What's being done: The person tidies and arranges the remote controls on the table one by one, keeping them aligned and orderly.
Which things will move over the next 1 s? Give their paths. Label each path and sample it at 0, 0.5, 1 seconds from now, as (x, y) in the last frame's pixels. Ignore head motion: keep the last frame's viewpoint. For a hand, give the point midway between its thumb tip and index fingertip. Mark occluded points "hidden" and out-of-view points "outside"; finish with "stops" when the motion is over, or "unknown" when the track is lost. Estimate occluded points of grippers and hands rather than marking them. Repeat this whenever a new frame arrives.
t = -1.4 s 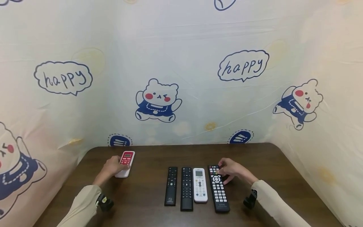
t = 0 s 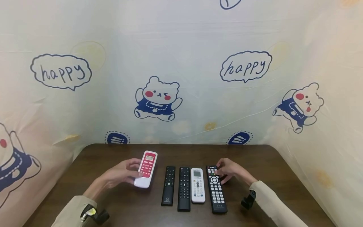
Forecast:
red and white remote control: (146, 169) (148, 181) hidden
left hand: (138, 168) (140, 181) unknown

